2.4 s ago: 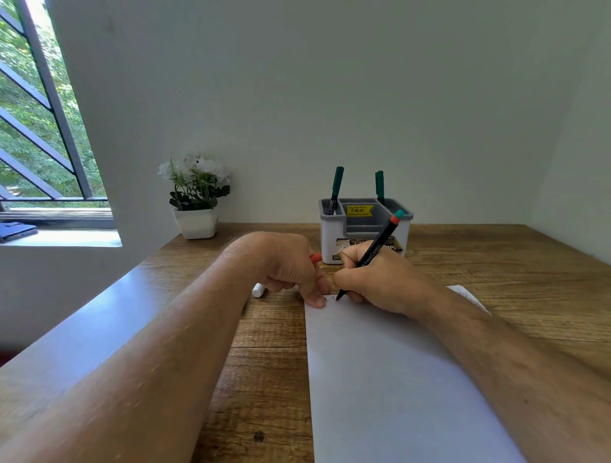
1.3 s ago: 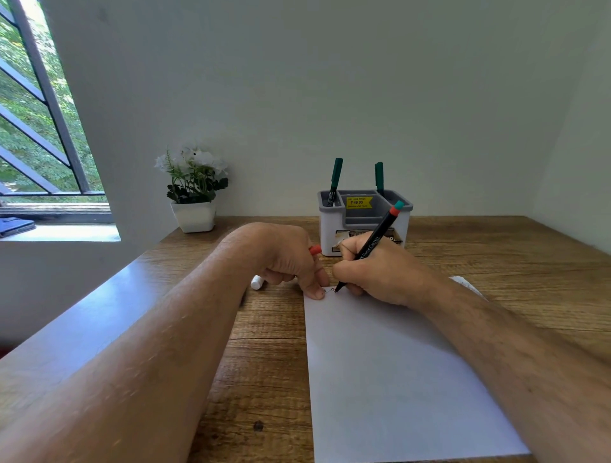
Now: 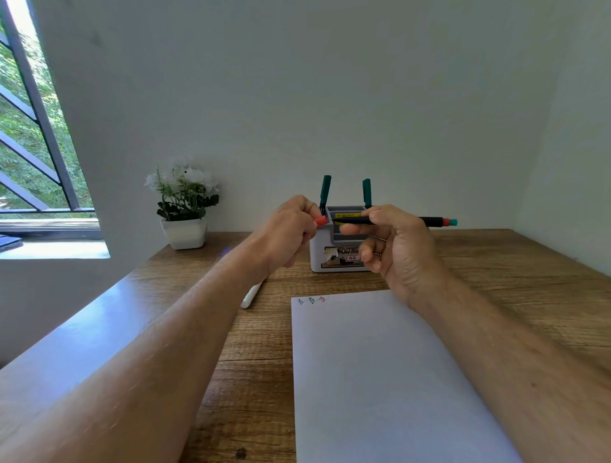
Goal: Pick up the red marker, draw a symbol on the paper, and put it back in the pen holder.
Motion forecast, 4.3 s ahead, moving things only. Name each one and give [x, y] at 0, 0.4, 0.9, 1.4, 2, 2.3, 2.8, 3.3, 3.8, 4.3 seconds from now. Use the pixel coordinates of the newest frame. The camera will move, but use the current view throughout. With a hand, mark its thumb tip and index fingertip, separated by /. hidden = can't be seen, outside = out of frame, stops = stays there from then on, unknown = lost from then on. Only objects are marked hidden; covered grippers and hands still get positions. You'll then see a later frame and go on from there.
red marker with black barrel: [391, 221] [368, 220] [345, 218] [320, 222] [318, 222] [316, 210] [307, 178] [321, 209] stops
left hand: [302, 230]/[318, 221] [312, 226]/[324, 222] [310, 220]/[309, 201] [292, 195]/[277, 188] [291, 198]/[279, 187] [298, 194]/[278, 168] [296, 164]/[285, 141] [318, 195]/[320, 168] [291, 180]/[293, 156] [263, 247]/[266, 244]
right hand: [367, 214]/[360, 217] [344, 221]/[339, 216] [357, 217]/[351, 213] [331, 240]/[331, 225] [327, 229]/[320, 244] [329, 226]/[321, 234] [346, 219]/[344, 214] [348, 222]/[340, 216] [346, 228]/[339, 220] [340, 235]/[330, 235]

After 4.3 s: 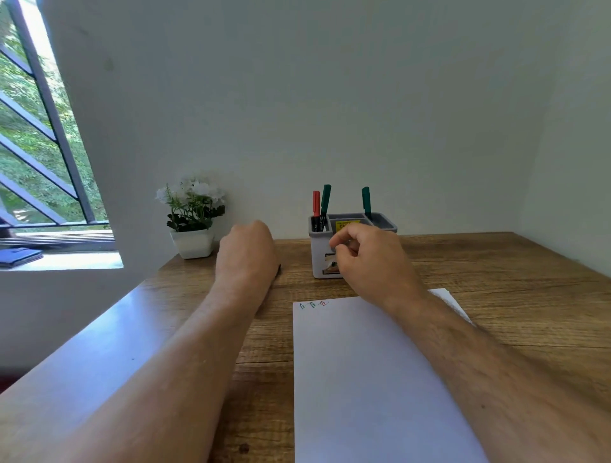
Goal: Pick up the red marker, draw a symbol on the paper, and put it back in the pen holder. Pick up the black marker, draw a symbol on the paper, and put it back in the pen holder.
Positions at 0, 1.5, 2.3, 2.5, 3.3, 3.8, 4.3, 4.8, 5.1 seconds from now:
black marker with white barrel: [277, 274] [319, 216] [342, 221] [340, 218] [352, 224] [355, 204] [359, 240] [372, 258] [364, 266]
left hand: [266, 255]/[269, 252] [326, 196]/[316, 187] [323, 197]/[324, 184] [324, 199]/[325, 187] [315, 198]/[319, 197] [310, 204]/[304, 195] [289, 233]/[312, 232] [318, 297]/[314, 290] [322, 318]/[321, 297]
right hand: [338, 243]/[329, 243] [322, 222]/[335, 198] [338, 227]/[332, 212] [337, 216]/[331, 215] [328, 212]/[337, 241] [350, 202]/[340, 212] [369, 217]/[351, 208] [335, 271]/[338, 275] [334, 288]/[347, 291]

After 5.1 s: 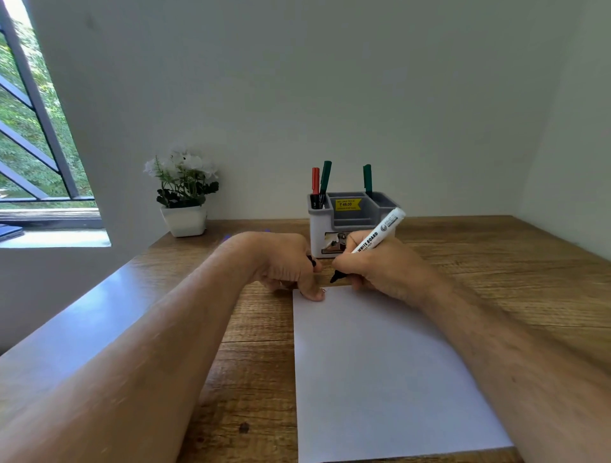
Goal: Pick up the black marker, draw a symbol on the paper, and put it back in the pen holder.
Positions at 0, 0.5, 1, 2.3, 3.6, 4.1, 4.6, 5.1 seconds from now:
black marker with white barrel: [370, 242] [369, 245] [367, 246] [400, 205] [357, 192] [341, 204] [339, 207] [337, 207]
left hand: [321, 298]/[320, 277] [321, 297]/[318, 274] [321, 298]/[318, 276] [301, 205]/[333, 211] [314, 189]/[306, 180] [301, 182]/[299, 183] [303, 186]/[301, 184] [322, 195]/[307, 183]
right hand: [335, 266]/[348, 270] [335, 271]/[352, 273] [334, 267]/[350, 272] [355, 209]/[367, 206] [365, 191]/[360, 192] [342, 211]/[342, 197] [338, 206]/[340, 205] [345, 207]/[344, 210]

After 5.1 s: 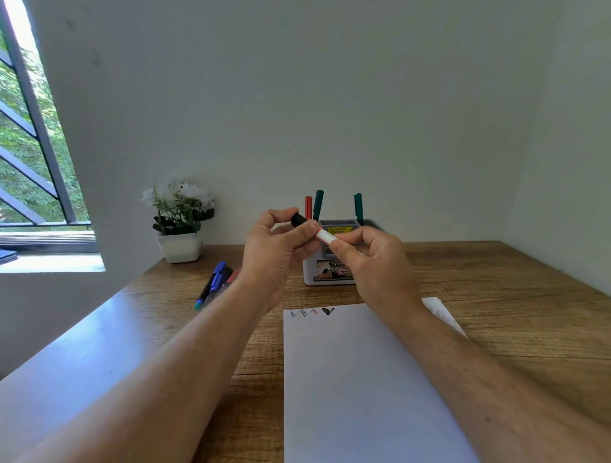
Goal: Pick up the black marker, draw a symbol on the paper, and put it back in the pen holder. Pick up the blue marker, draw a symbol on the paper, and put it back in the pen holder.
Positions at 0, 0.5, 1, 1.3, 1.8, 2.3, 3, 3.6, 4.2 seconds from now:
black marker with white barrel: [327, 238] [329, 203] [343, 187] [345, 208] [345, 201] [327, 213] stops
thick blue marker: hidden hidden hidden hidden hidden hidden [249, 277] [263, 270] [277, 262]
left hand: [313, 226]/[299, 213] [316, 196]/[295, 174] [335, 173]/[335, 147] [337, 191]/[336, 164] [337, 203]/[331, 172] [319, 190]/[314, 180] [262, 270]/[237, 265] [257, 262]/[255, 262] [271, 268]/[265, 266]
right hand: [335, 237]/[334, 241] [373, 215]/[358, 222] [373, 215]/[364, 223] [370, 214]/[361, 223] [367, 212]/[359, 222] [364, 212]/[358, 221] [348, 222]/[344, 234] [339, 223]/[338, 235] [339, 223]/[337, 234]

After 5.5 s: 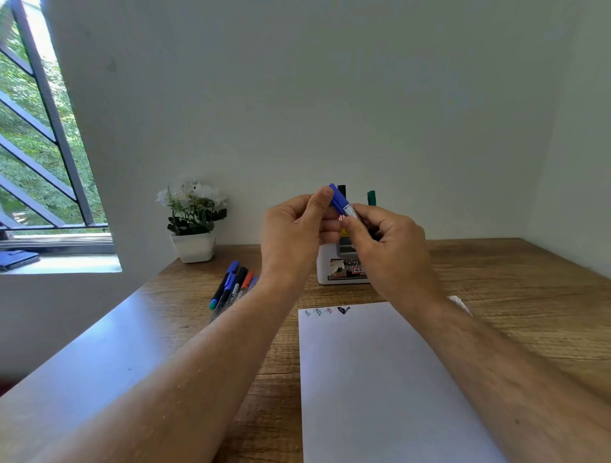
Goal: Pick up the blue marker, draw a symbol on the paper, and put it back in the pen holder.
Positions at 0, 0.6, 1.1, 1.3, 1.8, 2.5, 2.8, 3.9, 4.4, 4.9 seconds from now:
thick blue marker: [353, 216] [360, 227] [362, 212] [371, 214] [411, 235] [389, 269] [386, 271] [385, 272] [387, 268] [409, 242]
left hand: [327, 189]/[338, 200] [315, 186]/[326, 201] [310, 200]/[325, 193] [306, 212]/[324, 203] [322, 273]/[326, 279] [336, 322]/[342, 314] [336, 320]/[344, 313] [343, 328]/[344, 315] [343, 328]/[344, 314] [310, 248]/[339, 250]
right hand: [347, 215]/[343, 204] [336, 214]/[348, 242] [359, 205]/[346, 210] [371, 202]/[366, 186] [374, 215]/[366, 242] [352, 298]/[358, 295] [350, 299]/[369, 298] [351, 303]/[372, 301] [354, 297]/[377, 297] [360, 248]/[380, 250]

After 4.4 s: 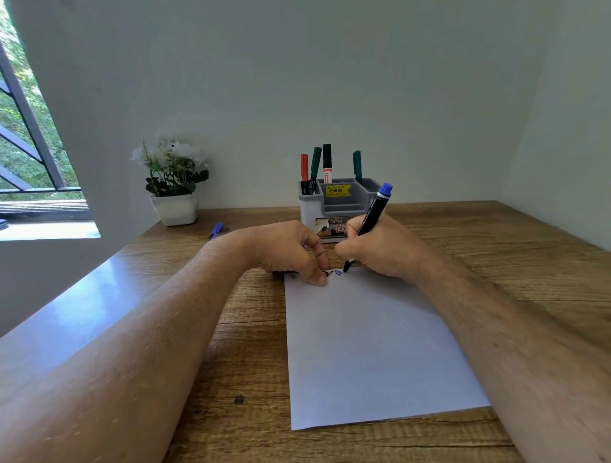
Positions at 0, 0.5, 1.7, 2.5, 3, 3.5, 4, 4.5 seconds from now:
thick blue marker: [369, 224] [391, 198] [349, 186] [332, 190] [318, 150] [338, 151] [345, 160] [353, 172]
left hand: [326, 282]/[327, 269] [294, 206]/[323, 207] [299, 186]/[295, 170] [307, 181]/[296, 170] [313, 138]/[295, 117] [332, 132]/[335, 110] [343, 162]/[344, 138] [321, 156]/[320, 156]
right hand: [337, 253]/[359, 252] [344, 205]/[363, 206] [351, 179]/[348, 184] [340, 183]/[334, 196] [380, 176]/[370, 187] [363, 178]/[365, 188] [358, 179]/[364, 188] [351, 189]/[356, 199]

